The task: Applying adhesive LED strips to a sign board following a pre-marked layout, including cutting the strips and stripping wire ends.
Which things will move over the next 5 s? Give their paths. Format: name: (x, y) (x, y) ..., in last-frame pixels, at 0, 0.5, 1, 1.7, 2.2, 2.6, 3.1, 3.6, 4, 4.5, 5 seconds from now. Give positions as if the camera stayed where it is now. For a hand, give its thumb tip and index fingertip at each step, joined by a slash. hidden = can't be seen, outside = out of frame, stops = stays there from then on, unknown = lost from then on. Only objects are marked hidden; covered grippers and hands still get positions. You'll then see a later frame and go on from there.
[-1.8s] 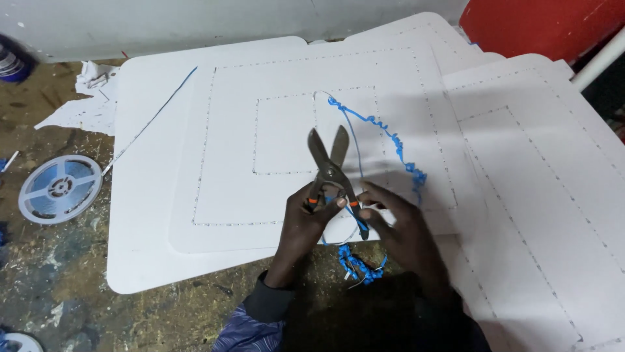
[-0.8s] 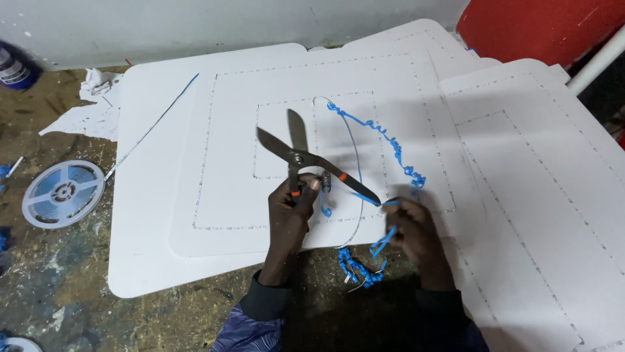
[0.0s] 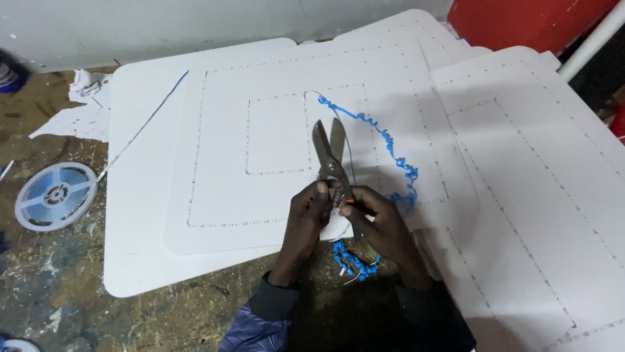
metal snips with black and orange handles: (334, 174) (337, 178) (335, 182) (327, 169) (339, 149) (334, 73) (320, 90) (334, 115) (335, 108) (334, 99) (329, 100)
long LED strip with blue backing: (350, 156) (350, 156) (350, 156) (350, 156) (350, 156) (356, 188) (356, 184) (350, 169) (348, 166) (347, 157) (347, 159)
left hand: (320, 183)/(341, 190) (314, 186)/(325, 212) (313, 189)/(325, 215) (308, 177)/(328, 204) (326, 155)/(332, 159) (301, 107)/(301, 104) (305, 105)/(305, 106) (301, 104)/(301, 104) (300, 103)/(302, 98) (305, 100)/(298, 91) (303, 101)/(296, 93)
right hand: (344, 207)/(336, 193) (342, 200)/(338, 192) (337, 200)/(334, 197) (330, 230)/(321, 191) (326, 209)/(331, 174) (323, 116)/(337, 86) (319, 121)/(338, 100) (348, 140)/(355, 118) (351, 128)/(353, 108) (349, 117)/(354, 108) (344, 118)/(348, 109)

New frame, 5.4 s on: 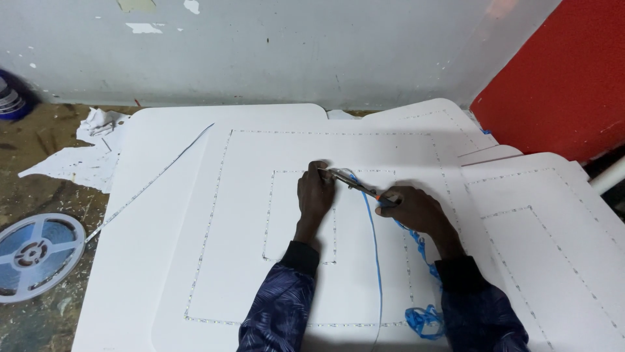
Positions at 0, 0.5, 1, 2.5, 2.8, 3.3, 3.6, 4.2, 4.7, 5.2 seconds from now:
metal snips with black and orange handles: (362, 188) (359, 187) (359, 189) (380, 195) (386, 256) outside outside outside stops
long LED strip with blue backing: (378, 259) (377, 256) (376, 256) (375, 268) (365, 291) (317, 303) outside outside (370, 288) (414, 284)
long curly blue backing ribbon: (424, 252) (424, 252) (424, 252) (424, 252) (392, 247) (397, 325) outside outside outside outside
left hand: (332, 177)/(325, 168) (332, 177)/(324, 168) (331, 176)/(324, 166) (362, 203)/(353, 181) (372, 225)/(370, 208) (300, 256)/(303, 246) (293, 316)/(299, 304) outside (243, 286)/(238, 270) (341, 306)/(334, 267)
right hand: (375, 212)/(377, 197) (374, 212)/(377, 196) (374, 214)/(376, 197) (382, 233)/(392, 211) (393, 305)/(397, 272) outside outside outside/(378, 346) (446, 332)/(429, 320) (428, 316)/(415, 314)

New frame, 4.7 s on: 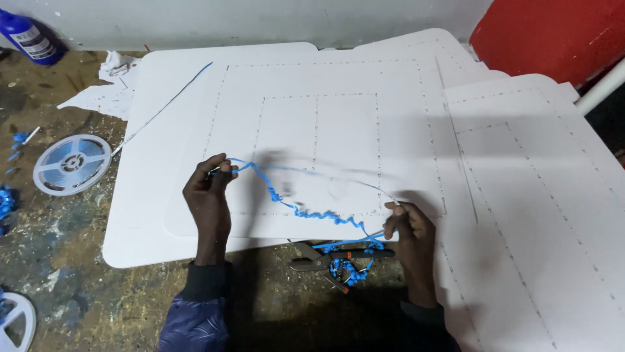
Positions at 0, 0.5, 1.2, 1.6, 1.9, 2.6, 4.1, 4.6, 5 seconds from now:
white sign board with LED strips applied: (317, 139) (317, 139) (317, 139) (317, 139) (317, 139) (317, 139) (318, 137) (355, 116) (490, 183)
long LED strip with blue backing: (337, 178) (375, 176) (375, 198) (362, 199) (438, 191) (315, 251) (243, 126) stops
long curly blue backing ribbon: (308, 213) (325, 201) (325, 201) (334, 226) (302, 222) (289, 263) (263, 250) stops
left hand: (228, 167)/(224, 155) (309, 188)/(305, 159) (343, 203)/(355, 200) (320, 197)/(321, 203) (218, 174)/(226, 173) (281, 271)/(296, 263) (291, 205)/(298, 198) (312, 208)/(300, 207) (390, 184)/(394, 171)
right hand: (398, 209)/(385, 203) (385, 200)/(378, 202) (402, 203)/(394, 210) (416, 204)/(417, 209) (430, 206)/(431, 210) (318, 268)/(305, 258) (384, 204)/(380, 188) (399, 232)/(396, 235) (428, 258)/(421, 250)

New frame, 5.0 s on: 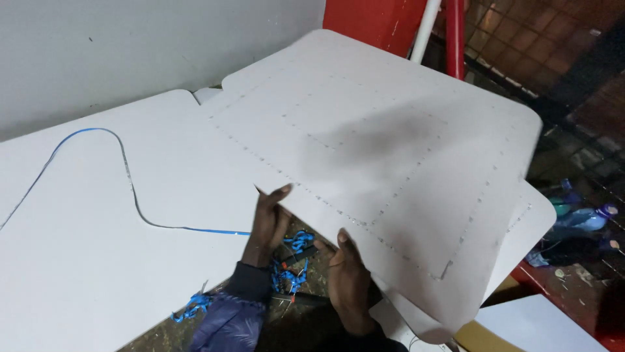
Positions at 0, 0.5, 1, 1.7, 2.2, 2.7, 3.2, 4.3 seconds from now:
white sign board with LED strips applied: (366, 156) (381, 164) (389, 176) (390, 188) (399, 195) (395, 185) (392, 182) (389, 168)
long LED strip with blue backing: (132, 186) (132, 186) (132, 186) (132, 186) (132, 186) (132, 186) (132, 186) (189, 227)
left hand: (290, 188)/(291, 176) (306, 205)/(299, 211) (318, 219)/(318, 208) (311, 219)/(300, 230) (313, 221)/(299, 242) (308, 213)/(291, 229) (304, 195)/(304, 206) (220, 227)/(221, 225)
right hand: (341, 235)/(335, 231) (349, 243)/(350, 234) (357, 255)/(353, 239) (334, 246)/(303, 252) (328, 252)/(302, 255) (323, 245)/(295, 255) (309, 244)/(303, 247) (247, 249)/(247, 245)

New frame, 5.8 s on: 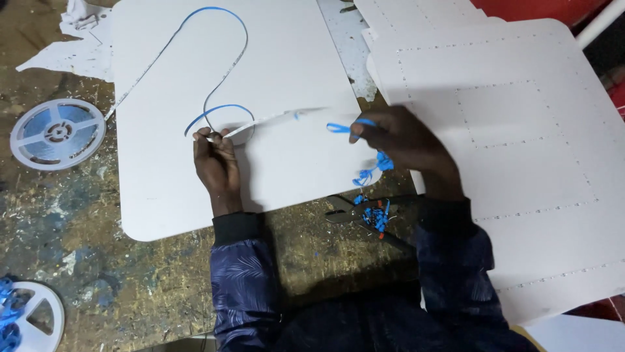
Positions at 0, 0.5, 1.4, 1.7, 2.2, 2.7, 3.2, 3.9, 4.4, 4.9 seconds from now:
metal snips with black and orange handles: (363, 214) (363, 214) (359, 220) (347, 201) (300, 174) (305, 163) (277, 129) (271, 131) (275, 140) (290, 154)
long LED strip with blue backing: (217, 122) (225, 131) (276, 139) (278, 138) (249, 135) (242, 130) (216, 97) (211, 101) (210, 112) (211, 110)
long curly blue backing ribbon: (371, 161) (372, 176) (381, 183) (407, 170) (396, 165) (395, 182) (406, 72) (380, 58) stops
tangled clump of blue backing: (376, 216) (376, 216) (376, 216) (376, 216) (366, 218) (362, 243) (375, 9) outside stops
short thin white strip offcut: hidden hidden hidden hidden hidden hidden (386, 228) (386, 228) (386, 228) (373, 232)
left hand: (195, 136)/(208, 131) (261, 127)/(264, 127) (366, 233)/(359, 205) (361, 215)/(352, 188) (322, 178)/(301, 165) (328, 169)/(305, 157) (303, 132)/(281, 134) (291, 132)/(269, 140) (295, 145)/(271, 148) (311, 160)/(286, 160)
right hand: (355, 129)/(367, 150) (371, 179)/(371, 181) (390, 173)/(370, 166) (420, 145)/(408, 143) (383, 211)/(364, 192) (371, 233)/(368, 237) outside (351, 160)/(355, 131) (356, 192)/(349, 176) (382, 227)/(377, 222)

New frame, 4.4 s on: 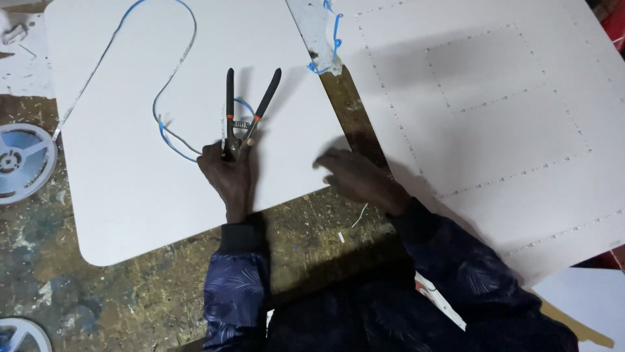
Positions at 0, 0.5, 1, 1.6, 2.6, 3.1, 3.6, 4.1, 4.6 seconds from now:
metal snips with black and orange handles: (237, 135) (255, 150) (247, 142) (234, 151) (231, 155) (224, 157) (300, 138) (319, 117) (340, 123)
long LED strip with blue backing: (158, 117) (155, 117) (152, 108) (145, 116) (146, 113) (146, 117) (142, 113) (149, 121) (165, 140)
short thin white strip offcut: (359, 216) (354, 216) outside stops
left hand: (253, 140)/(230, 147) (272, 155)/(247, 158) (263, 154)/(239, 161) (252, 154)/(231, 164) (250, 161)/(229, 169) (242, 161)/(217, 165) (214, 158)/(210, 157) (130, 176)/(125, 165) (131, 189)/(115, 184)
right hand: (326, 181)/(317, 165) (361, 211)/(354, 207) (385, 83)/(382, 72) (323, 129)/(333, 117) (312, 133)/(333, 110) (260, 207)/(257, 170) (294, 114)/(291, 110) (315, 123)/(315, 94) (319, 145)/(307, 123)

